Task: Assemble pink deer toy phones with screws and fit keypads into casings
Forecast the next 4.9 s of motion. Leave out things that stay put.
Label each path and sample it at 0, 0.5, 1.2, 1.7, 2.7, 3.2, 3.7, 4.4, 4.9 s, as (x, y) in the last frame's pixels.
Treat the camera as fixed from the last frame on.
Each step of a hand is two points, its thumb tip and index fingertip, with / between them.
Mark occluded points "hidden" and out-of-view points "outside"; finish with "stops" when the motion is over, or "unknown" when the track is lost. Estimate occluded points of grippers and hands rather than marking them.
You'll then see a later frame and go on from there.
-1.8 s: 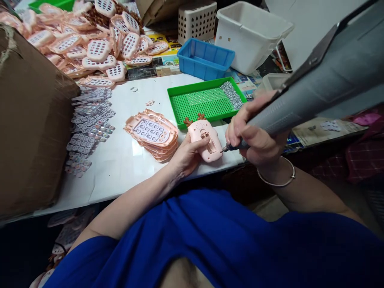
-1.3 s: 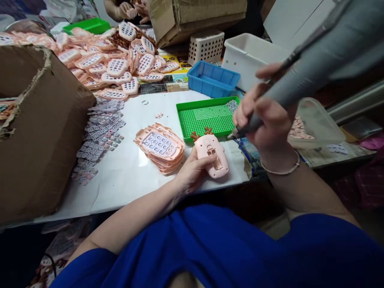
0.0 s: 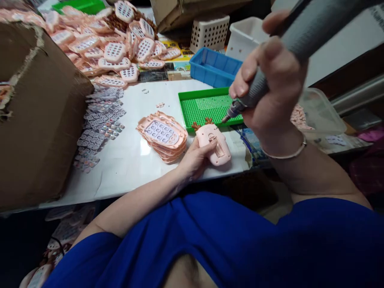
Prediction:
grey electric screwdriver: (303, 40) (309, 127) (334, 93) (349, 76) outside outside outside outside hidden
pink deer toy phone: (213, 145) (212, 145) (214, 146) (218, 145) (226, 138) (212, 146) (211, 152) (159, 162) hidden
left hand: (219, 141)/(214, 132) (221, 145)/(215, 130) (220, 143)/(217, 133) (214, 135)/(223, 132) (232, 131)/(232, 124) (206, 146)/(188, 123) (205, 157)/(180, 144) (160, 162)/(133, 133) unknown
right hand: (254, 50)/(264, 38) (237, 148)/(253, 116) (268, 116)/(273, 88) (296, 90)/(319, 69) (226, 174)/(238, 150) (244, 161)/(220, 145) (226, 152)/(213, 143) (189, 163)/(183, 135) unknown

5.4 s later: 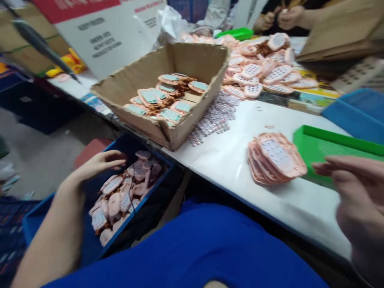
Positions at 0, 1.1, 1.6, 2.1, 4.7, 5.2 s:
pink deer phone body with antlers: hidden (197, 84) (200, 86) (193, 60) (282, 147) (279, 146)
left hand: (128, 162)/(127, 157) (252, 108)/(249, 108) (255, 118)/(251, 113) (253, 113)/(250, 113) (254, 168)/(255, 166) (256, 172)/(257, 172)
right hand: (322, 166)/(332, 158) (200, 78)/(201, 79) (184, 84)/(194, 83) (172, 41)/(178, 40) (258, 153)/(279, 134) (266, 153)/(284, 133)

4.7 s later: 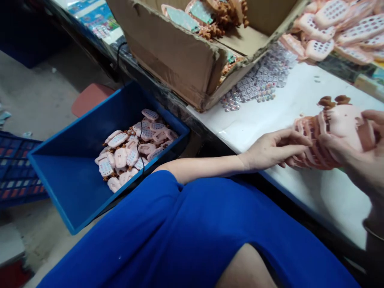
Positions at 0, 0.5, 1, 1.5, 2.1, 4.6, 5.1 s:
pink deer phone body with antlers: (347, 130) (342, 129) (358, 154) (368, 171) (375, 169) hidden outside
left hand: (307, 148)/(310, 147) (307, 154)/(309, 153) (332, 149)/(343, 125) outside/(379, 136) (364, 170)/(381, 134) unknown
right hand: (308, 133)/(345, 115) (321, 134)/(358, 113) (321, 163)/(353, 133) (328, 177)/(378, 150) (327, 173)/outside unknown

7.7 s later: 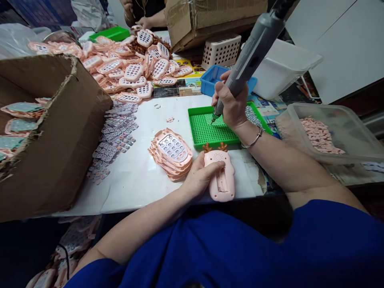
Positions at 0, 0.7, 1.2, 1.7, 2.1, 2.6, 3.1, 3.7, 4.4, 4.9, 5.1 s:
grey electric screwdriver: (249, 60) hidden hidden hidden (258, 62) (244, 65) hidden hidden (249, 63) (257, 62) (276, 51)
pink deer phone body with antlers: (220, 175) (219, 175) (219, 175) (219, 177) (219, 176) (219, 175) (219, 175) (219, 178) (223, 174) (223, 171) (223, 168)
left hand: (227, 161)/(218, 155) (226, 162)/(217, 153) (226, 162)/(217, 153) (228, 163)/(218, 155) (226, 161)/(218, 155) (226, 160)/(218, 155) (228, 166)/(218, 156) (227, 167)/(217, 157) (231, 170)/(224, 158) (232, 171)/(227, 154) (229, 166)/(224, 151)
right hand: (215, 82)/(222, 80) (297, 107)/(278, 93) (277, 114)/(269, 97) (254, 139)/(258, 130) (229, 73)/(240, 67) (215, 81)/(224, 82) (263, 69)/(253, 76) (223, 137)/(232, 132) (222, 79)/(230, 79) (223, 83)/(231, 81) (236, 69)/(242, 70)

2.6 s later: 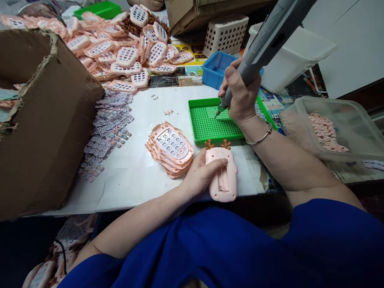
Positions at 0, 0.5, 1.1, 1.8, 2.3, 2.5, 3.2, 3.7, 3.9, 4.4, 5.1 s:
grey electric screwdriver: (264, 44) hidden hidden (271, 42) (276, 42) (303, 25) hidden hidden hidden (284, 40) (280, 43)
pink deer phone body with antlers: (221, 174) (222, 173) (221, 176) (226, 172) (226, 169) (226, 166) (224, 163) (224, 165) (225, 166) (228, 166) (227, 163)
left hand: (230, 158)/(220, 152) (232, 164)/(220, 152) (231, 165)/(219, 154) (235, 169)/(227, 155) (237, 170)/(230, 151) (233, 164)/(228, 148) (228, 158)/(225, 149) (230, 160)/(225, 149) (233, 162)/(228, 149) (241, 173)/(236, 155) (239, 166)/(235, 155)

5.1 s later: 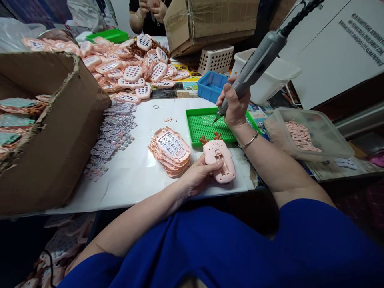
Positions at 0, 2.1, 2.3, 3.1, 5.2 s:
grey electric screwdriver: (251, 70) (334, 112) (334, 112) (334, 112) hidden
pink deer phone body with antlers: (219, 161) (219, 173) (208, 177) (138, 191) hidden
left hand: (229, 162)/(226, 155) (222, 185)/(216, 177) (215, 186)/(208, 178) (120, 173)/(161, 175) (46, 233)/(51, 231)
right hand: (227, 82)/(229, 83) (301, 169)/(261, 126) (224, 191)/(238, 152) (136, 174)/(136, 147) outside

